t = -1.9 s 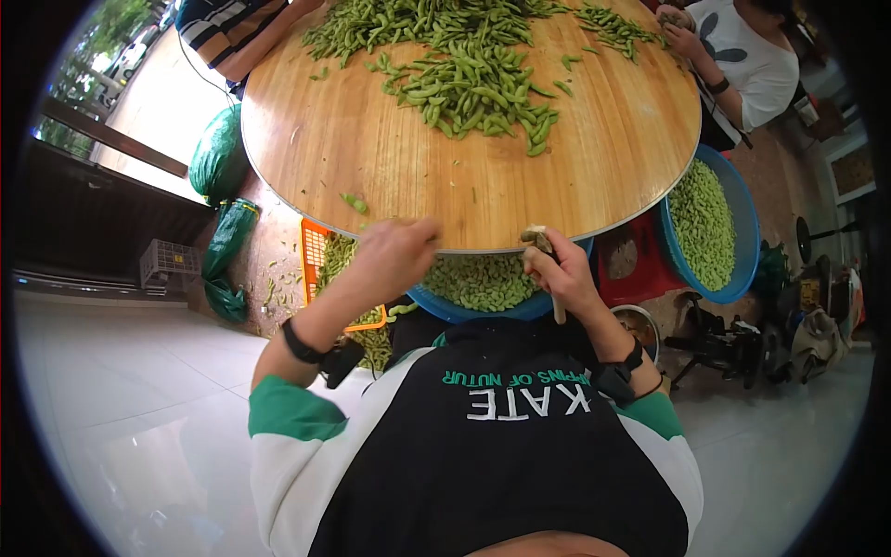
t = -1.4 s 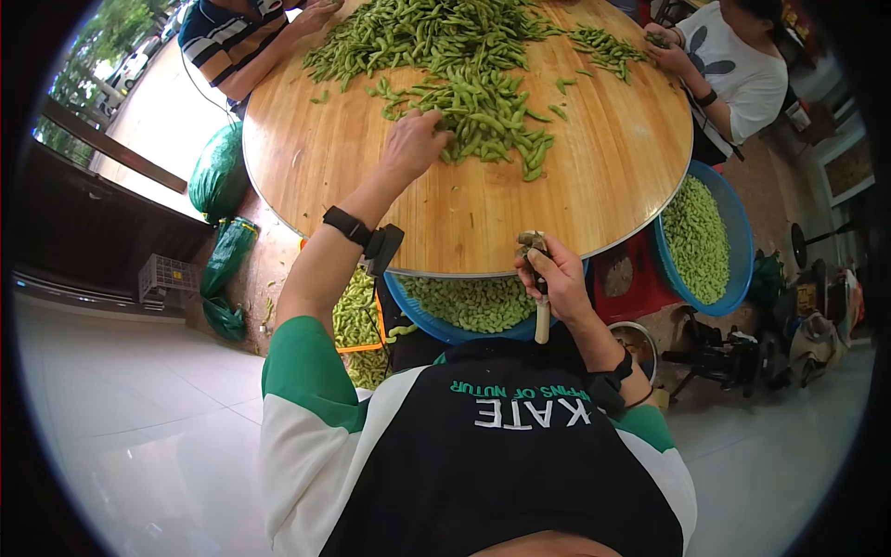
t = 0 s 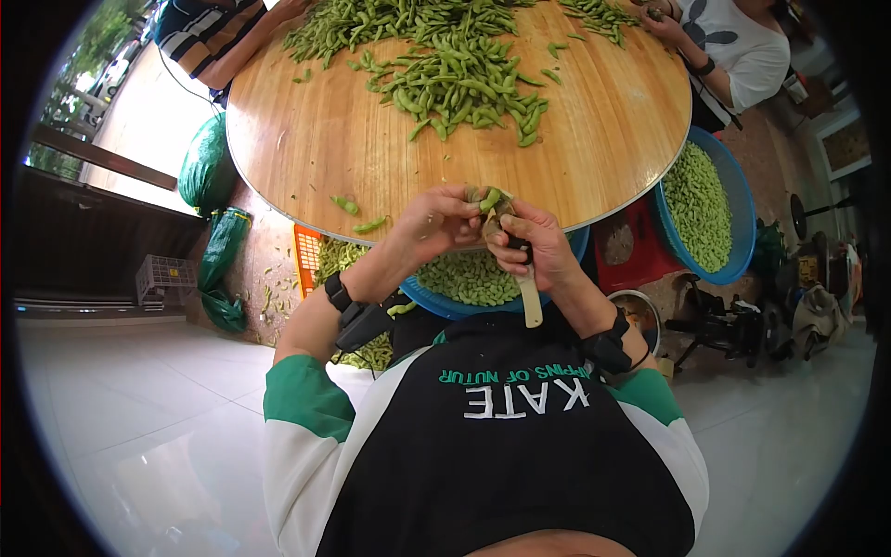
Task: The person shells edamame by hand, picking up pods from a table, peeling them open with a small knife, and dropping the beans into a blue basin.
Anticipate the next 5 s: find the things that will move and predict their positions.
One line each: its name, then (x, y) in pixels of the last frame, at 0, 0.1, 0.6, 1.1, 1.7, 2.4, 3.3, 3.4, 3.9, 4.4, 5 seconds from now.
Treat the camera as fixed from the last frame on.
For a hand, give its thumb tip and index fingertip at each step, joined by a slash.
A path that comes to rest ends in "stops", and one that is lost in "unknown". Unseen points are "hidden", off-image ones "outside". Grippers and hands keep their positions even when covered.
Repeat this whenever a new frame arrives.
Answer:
small knife with cream handle: (523, 272) (527, 275) (527, 277) (531, 257) (523, 261) (532, 270) (540, 283) (543, 285) (534, 284) (541, 246) (523, 274)
green edamame pod: (490, 201) (493, 202) (498, 197) (504, 233) hidden hidden hidden hidden hidden hidden hidden
green edamame pod: (419, 128) (419, 128) (419, 128) (419, 128) (419, 128) (491, 201) (511, 213) (514, 219) (511, 203) (516, 222) hidden
left hand: (474, 205)/(478, 204) (477, 206)/(483, 206) (482, 205)/(485, 208) (494, 245)/(488, 244) (402, 174)/(400, 171) (483, 213)/(480, 186) (493, 223)/(498, 222) (495, 221)/(505, 222) (501, 215)/(493, 211) (503, 233)/(500, 236) (382, 270)/(369, 270)
right hand: (510, 217)/(491, 206) (514, 217)/(493, 207) (516, 215)/(502, 209) (509, 237)/(515, 217) (497, 266)/(502, 252) (519, 215)/(498, 205) (529, 230)/(508, 220) (534, 233)/(510, 223) (529, 219)/(513, 211) (521, 230)/(529, 199) (499, 278)/(507, 265)

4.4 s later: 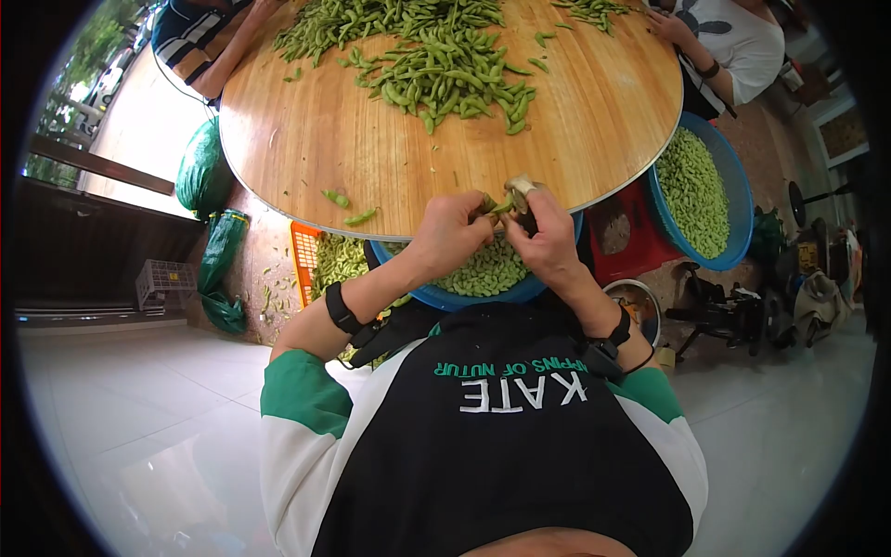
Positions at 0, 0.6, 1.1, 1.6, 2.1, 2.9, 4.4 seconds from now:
small knife with cream handle: (530, 231) (513, 260) (533, 254) (520, 254) (526, 261) (532, 264) (532, 244)
green edamame pod: (429, 124) (429, 124) (431, 124) (484, 183) (486, 194) (497, 208) hidden
left hand: (491, 219)/(489, 222) (371, 259)/(359, 260) (427, 139)/(418, 133) (477, 195)/(479, 188) (477, 196)/(482, 190) (485, 210)/(481, 214) (397, 111)/(385, 100)
right hand: (509, 216)/(516, 184) (489, 265)/(496, 251) (516, 208)/(498, 197) (504, 204)/(482, 183) (508, 207)/(494, 205) (507, 227)/(501, 211) (507, 235)/(504, 211)

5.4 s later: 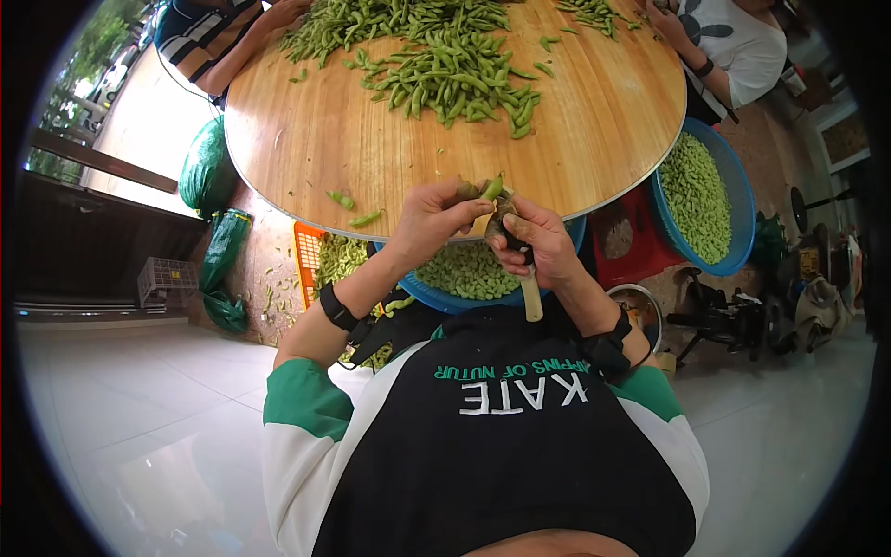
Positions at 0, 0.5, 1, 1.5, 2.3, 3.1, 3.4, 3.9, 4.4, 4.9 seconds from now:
small knife with cream handle: (526, 267) (537, 273) (537, 277) (543, 246) (553, 238) (517, 257) (536, 256) (530, 243) (540, 252) (528, 241)
green edamame pod: (491, 191) (507, 199) (507, 193) (513, 201) (513, 240) hidden hidden hidden hidden hidden
green edamame pod: hidden hidden hidden hidden hidden hidden (386, 97) (498, 195) (504, 221) (505, 224)
left hand: (484, 205)/(479, 211) (484, 200)/(491, 208) (492, 210)/(493, 194) (499, 218)/(489, 217) (491, 248)/(503, 241) (374, 167)/(370, 163) (392, 105)/(382, 104) (494, 215)/(488, 209) (495, 223)/(495, 225) (490, 239)/(493, 235)
right hand: (512, 216)/(488, 203) (525, 215)/(504, 205) (526, 212)/(509, 202) (514, 212)/(523, 188) (535, 231)/(542, 220) (494, 259)/(489, 243) (508, 247)/(502, 227) (499, 206)/(498, 196) (515, 223)/(510, 220) (511, 234)/(515, 206)

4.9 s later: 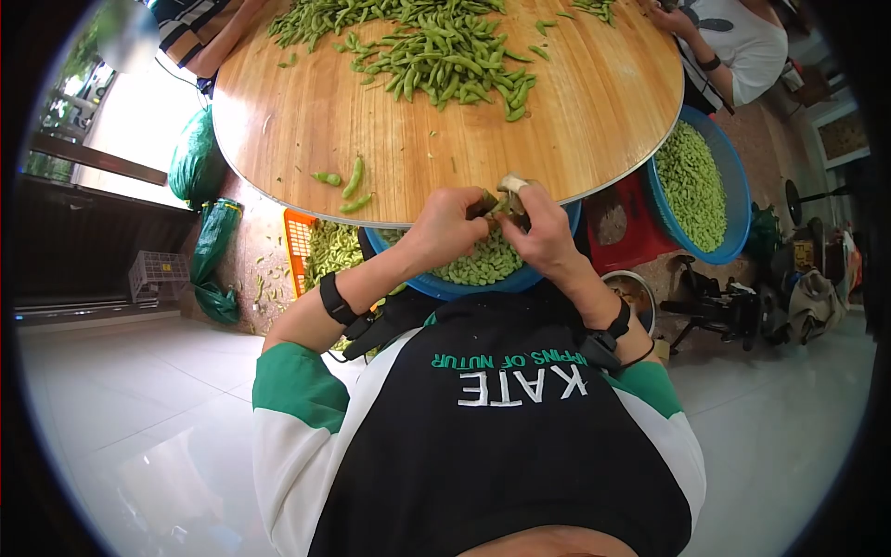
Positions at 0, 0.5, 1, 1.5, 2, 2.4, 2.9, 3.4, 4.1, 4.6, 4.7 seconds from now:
small knife with cream handle: (523, 226) (527, 230) (538, 236) (514, 251) (529, 261) (523, 249) (525, 256) (535, 265) (537, 262) (528, 228) (531, 226)
green edamame pod: (500, 207) (502, 220) (513, 230) hidden hidden hidden hidden hidden hidden hidden hidden
green edamame pod: hidden hidden hidden (394, 81) (389, 87) (484, 166) (495, 173) (502, 186) (510, 184) (508, 213) (508, 223)
left hand: (485, 223)/(487, 219) (495, 234)/(499, 238) (497, 238)/(496, 234) (378, 184)/(369, 177) (387, 100)/(380, 97) (467, 177)/(475, 178) (476, 187)/(480, 181) (480, 189)/(487, 187) (497, 196)/(497, 202) (499, 230)/(493, 226) (499, 235)/(496, 231)
right hand: (506, 217)/(511, 189) (516, 223)/(519, 208) (530, 231)/(533, 212) (493, 254)/(493, 234) (514, 215)/(498, 203) (508, 189)/(485, 176) (513, 198)/(493, 173) (526, 200)/(502, 183) (526, 209)/(514, 197) (516, 219)/(520, 198) (518, 223)/(522, 202)

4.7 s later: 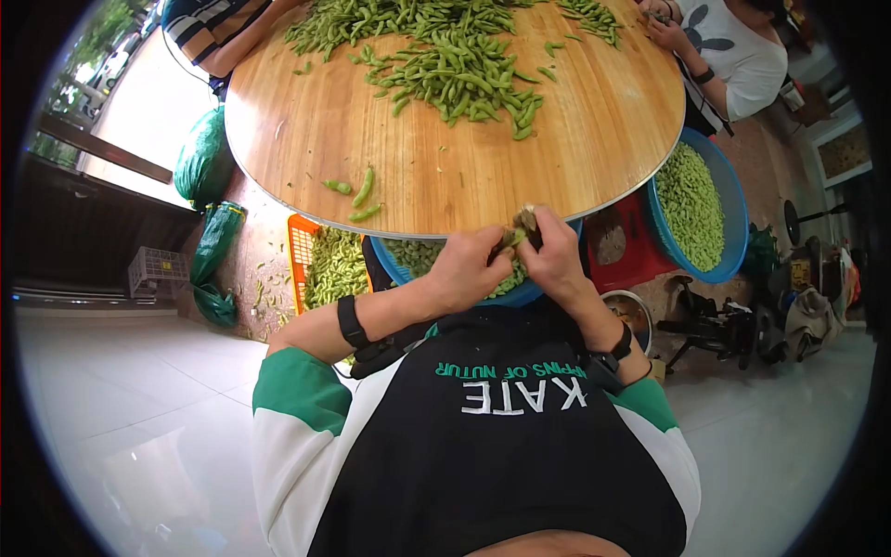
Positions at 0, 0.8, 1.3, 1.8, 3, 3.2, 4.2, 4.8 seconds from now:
small knife with cream handle: (535, 241) (547, 258) (556, 250) (545, 252) (540, 260) (539, 268) (539, 275) (542, 245)
green edamame pod: hidden hidden hidden hidden (513, 183) (514, 188) (510, 193) (517, 202)
left hand: (504, 249)/(501, 245) (509, 242)/(507, 238) (514, 248)/(510, 257) (488, 259)/(485, 237) (496, 191)/(502, 197) (497, 196)/(502, 200) (499, 210)/(498, 193) (496, 218)/(500, 211)
right hand: (523, 237)/(527, 218) (534, 248)/(539, 234) (536, 238)/(543, 228) (518, 244)/(523, 233) (537, 203)/(515, 184) (533, 214)/(509, 200) (532, 210)/(519, 206) (518, 217)/(523, 199)

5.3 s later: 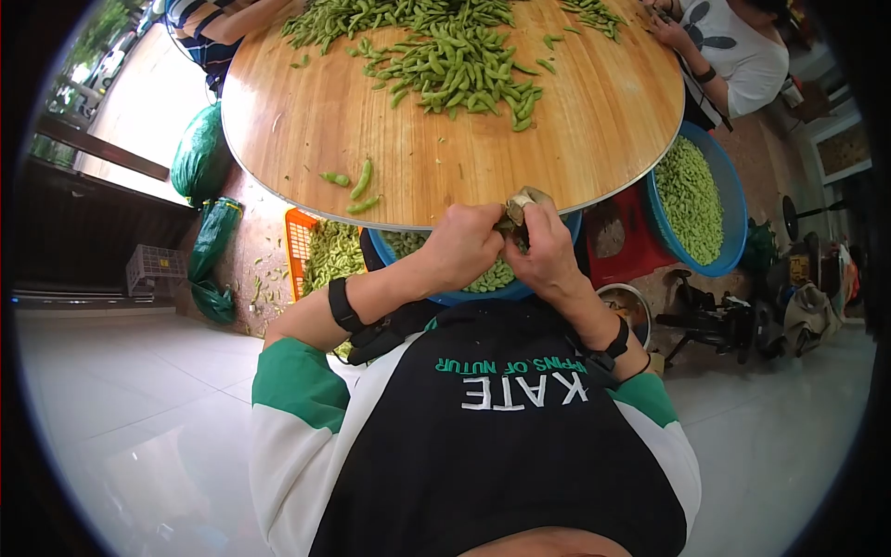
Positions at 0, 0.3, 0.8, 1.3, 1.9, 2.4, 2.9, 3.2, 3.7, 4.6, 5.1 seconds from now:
small knife with cream handle: (522, 240) (518, 244) (520, 255) (533, 261) (519, 255) (520, 259) (528, 254) (544, 253) (523, 236) (522, 260) (526, 261)
green edamame pod: (507, 223) (495, 237) hidden hidden hidden hidden hidden hidden hidden hidden hidden
green edamame pod: hidden hidden hidden (418, 103) (483, 181) (487, 186) (496, 210) hidden hidden hidden hidden
green edamame pod: hidden hidden hidden hidden hidden hidden hidden hidden (403, 106) (494, 178) (500, 182)
left hand: (494, 234)/(492, 230) (488, 246)/(487, 248) (369, 228)/(370, 214) (421, 115)/(417, 111) (473, 188)/(472, 193) (470, 189)/(472, 191) (488, 206)/(483, 208) (369, 243)/(360, 238) (397, 106)/(400, 95) (477, 182)/(479, 190) (484, 187)/(488, 190)
right hand: (508, 237)/(518, 204) (505, 243)/(510, 224) (497, 255)/(500, 240) (516, 218)/(502, 211) (504, 203)/(482, 184) (503, 207)/(483, 186) (507, 220)/(501, 200) (528, 214)/(521, 201) (479, 224)/(478, 202) (511, 206)/(485, 184) (517, 206)/(493, 187)

